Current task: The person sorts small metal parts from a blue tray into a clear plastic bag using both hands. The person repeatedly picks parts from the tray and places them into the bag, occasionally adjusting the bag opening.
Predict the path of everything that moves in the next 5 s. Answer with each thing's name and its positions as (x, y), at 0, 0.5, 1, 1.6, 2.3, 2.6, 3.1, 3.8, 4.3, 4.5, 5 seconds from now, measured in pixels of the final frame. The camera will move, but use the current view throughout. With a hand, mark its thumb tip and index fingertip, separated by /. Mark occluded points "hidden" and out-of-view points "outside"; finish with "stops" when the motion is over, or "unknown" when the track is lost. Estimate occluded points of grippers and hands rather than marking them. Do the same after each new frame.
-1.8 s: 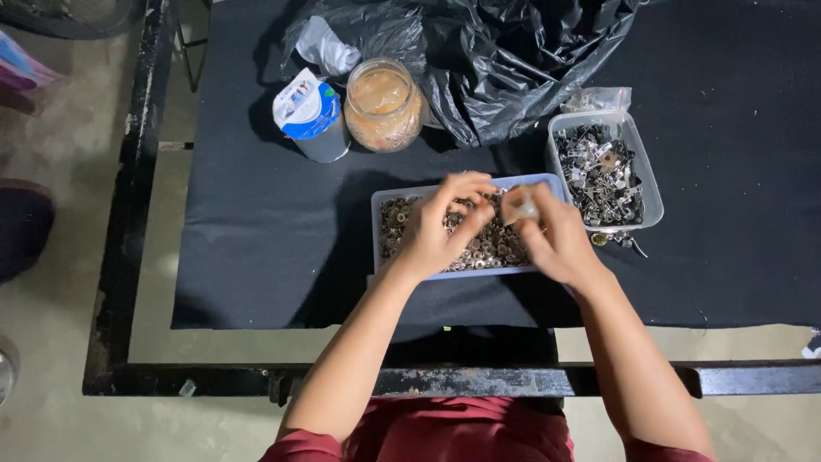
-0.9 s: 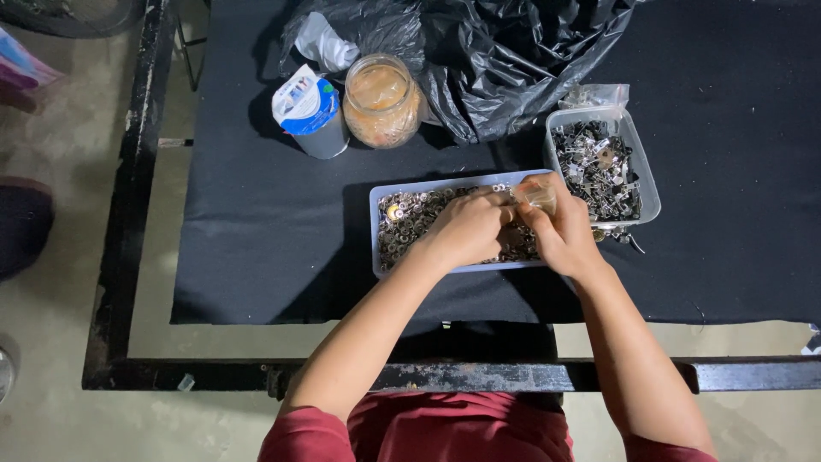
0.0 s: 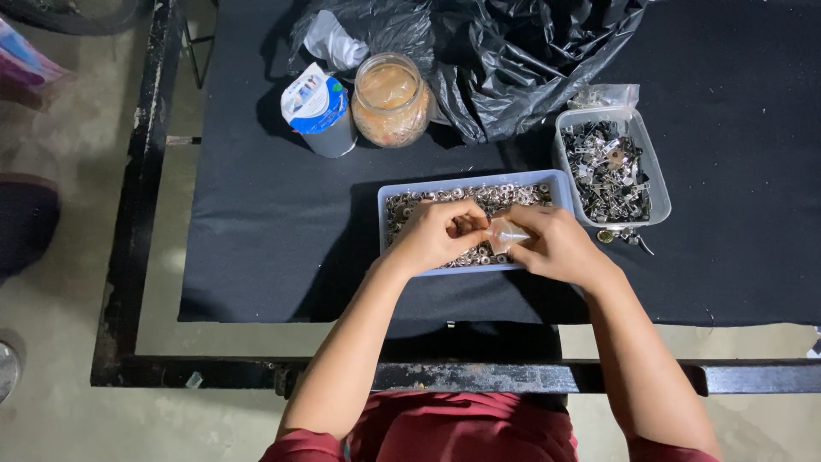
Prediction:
small clear plastic bag: (508, 235) (524, 224) (524, 228) (507, 218) (515, 213) (556, 194) (529, 228) (507, 242) (499, 258) (499, 252) (513, 244)
left hand: (486, 236)/(488, 227) (496, 234)/(499, 221) (496, 237)/(499, 228) (476, 204)/(481, 195) (487, 213)/(498, 200) (511, 258)/(503, 228) (502, 239)/(501, 224) (458, 222)/(464, 213) (447, 210)/(457, 203) (455, 217)/(465, 208) (464, 217)/(471, 215)
right hand: (499, 245)/(497, 226) (507, 230)/(524, 239) (502, 231)/(511, 241) (491, 248)/(502, 207) (501, 228)/(503, 203) (536, 195)/(545, 180) (498, 252)/(512, 220) (500, 258)/(495, 228) (480, 261)/(475, 248) (486, 256)/(481, 245) (491, 242)/(502, 244)

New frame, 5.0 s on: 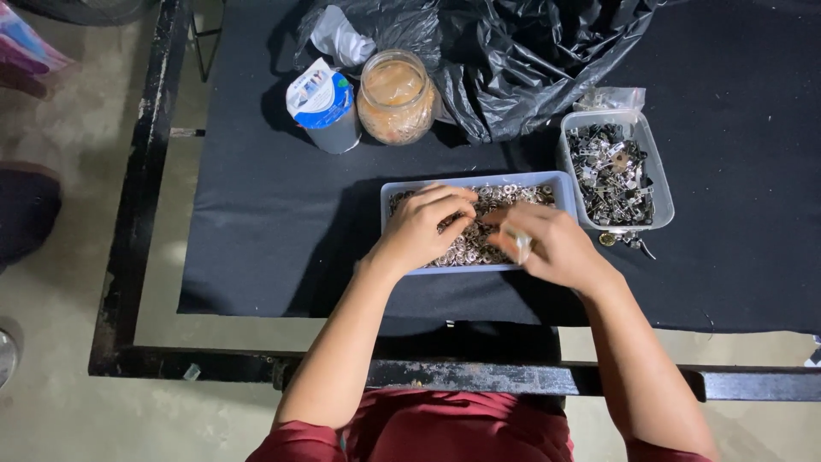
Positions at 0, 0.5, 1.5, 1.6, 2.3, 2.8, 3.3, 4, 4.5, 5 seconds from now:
small clear plastic bag: (516, 244) (507, 250) (512, 235) (513, 234) (539, 211) (517, 211) (497, 237) (521, 215) (562, 199) (518, 204)
left hand: (468, 215)/(474, 214) (466, 225)/(465, 223) (506, 230)/(512, 221) (505, 231)/(510, 224) (474, 215)/(482, 201) (472, 226)/(477, 216) (481, 216)/(488, 210) (485, 236)/(496, 222) (488, 229)/(497, 226) (471, 208)/(485, 201)
right hand: (494, 241)/(505, 243) (505, 256)/(503, 252) (493, 244)/(506, 231) (491, 245)/(509, 232) (506, 224)/(526, 196) (510, 228)/(509, 201) (491, 256)/(499, 226) (501, 218)/(514, 206) (537, 196)/(568, 191) (495, 228)/(512, 188)

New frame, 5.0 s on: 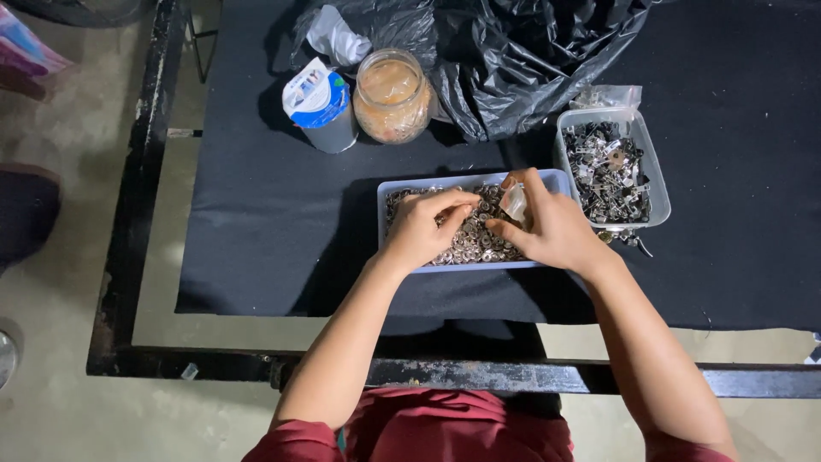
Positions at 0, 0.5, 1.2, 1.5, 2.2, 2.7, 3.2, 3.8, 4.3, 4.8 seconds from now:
small clear plastic bag: (514, 201) (509, 206) (504, 209) (500, 210) (499, 216) (498, 220) (494, 218) (508, 220) (541, 199) (534, 200)
left hand: (468, 206)/(481, 199) (466, 207)/(478, 204) (469, 210)/(479, 207) (467, 208)/(481, 208) (468, 208)/(480, 205) (470, 207)/(479, 205) (479, 208)/(489, 205) (492, 218)/(504, 215) (508, 248)/(506, 241) (514, 247)/(503, 238)
right hand: (492, 226)/(508, 186) (493, 233)/(503, 193) (495, 233)/(499, 198) (491, 235)/(496, 200) (494, 243)/(494, 206) (492, 248)/(497, 210) (485, 242)/(500, 214) (491, 237)/(504, 210) (526, 205)/(530, 192) (516, 211)/(522, 198)

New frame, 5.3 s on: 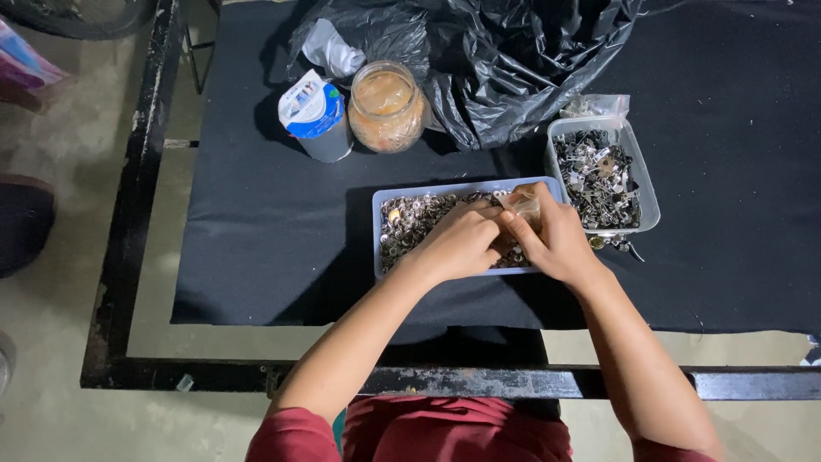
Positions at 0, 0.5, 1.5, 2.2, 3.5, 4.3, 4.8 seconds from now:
small clear plastic bag: (523, 207) (488, 229) (498, 230) (521, 209) (498, 220) stops
left hand: (501, 246)/(499, 241) (463, 217)/(468, 212) (485, 223)/(491, 216) (482, 229)/(492, 224) (461, 221)/(467, 220) (450, 224)/(454, 222) (446, 223)/(452, 221)
right hand: (506, 218)/(513, 203) (493, 241)/(498, 226) (487, 252)/(498, 220) (496, 224)/(507, 205) (480, 238)/(507, 221) (476, 239)/(503, 226) (476, 239)/(498, 220)

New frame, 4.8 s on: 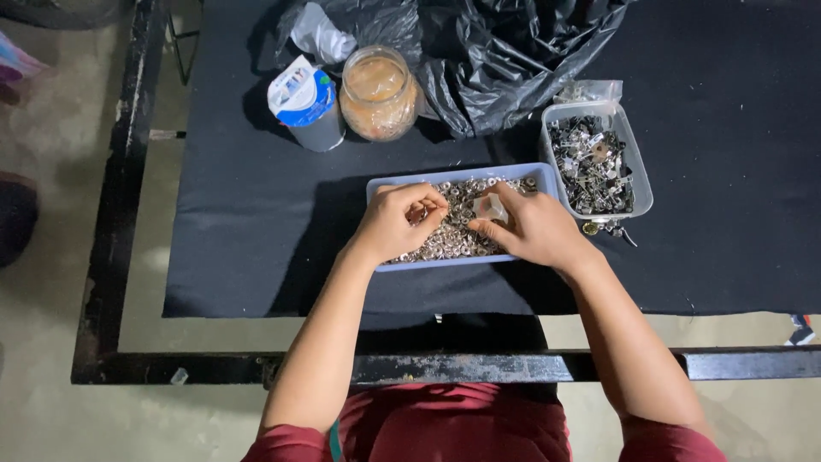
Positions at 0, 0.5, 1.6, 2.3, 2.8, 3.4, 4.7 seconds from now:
small clear plastic bag: (490, 208) (494, 204) (485, 204) (483, 229) (493, 219) (486, 206) (473, 204)
left hand: (440, 211)/(447, 208) (444, 213)/(447, 211) (458, 205)/(465, 208) (439, 226)/(441, 220) (449, 214)/(454, 218) (445, 208)/(455, 209) (467, 211)/(470, 201)
right hand: (471, 227)/(492, 207) (470, 216)/(484, 203) (481, 223)/(484, 192) (481, 247)/(475, 219) (484, 228)/(477, 207) (483, 222)/(472, 187) (473, 229)/(479, 213)

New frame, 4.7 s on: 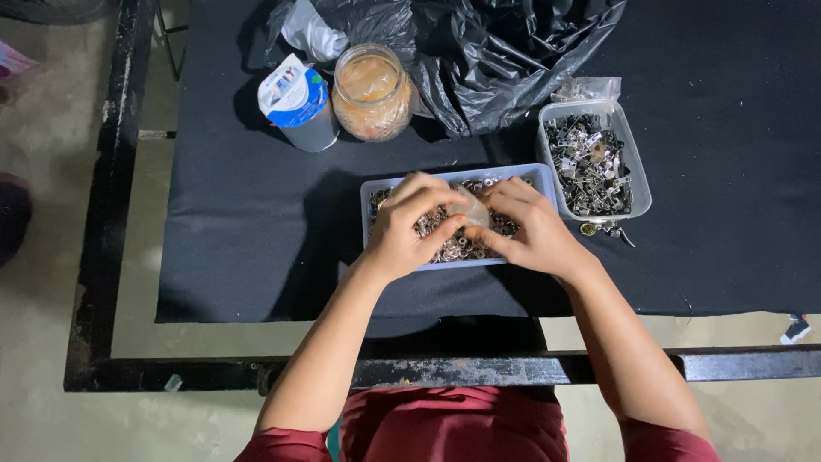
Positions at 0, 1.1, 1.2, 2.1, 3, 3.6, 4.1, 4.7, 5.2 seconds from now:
small clear plastic bag: (468, 208) (412, 206) (412, 205) (428, 220) (413, 191) (390, 185) (405, 195) (447, 232) (443, 231)
left hand: (462, 217)/(465, 206) (432, 212)/(430, 189) (434, 213)/(430, 190) (440, 233)/(441, 209) (431, 197)/(425, 190) (409, 189)/(402, 174) (423, 204)/(418, 188) (453, 240)/(451, 220) (445, 236)/(452, 215)
right hand: (468, 233)/(475, 216) (494, 216)/(477, 192) (498, 214)/(485, 212) (555, 243)/(549, 259) (438, 238)/(436, 225) (408, 227)/(408, 215) (440, 219)/(438, 212) (468, 226)/(470, 211) (457, 221)/(459, 217)

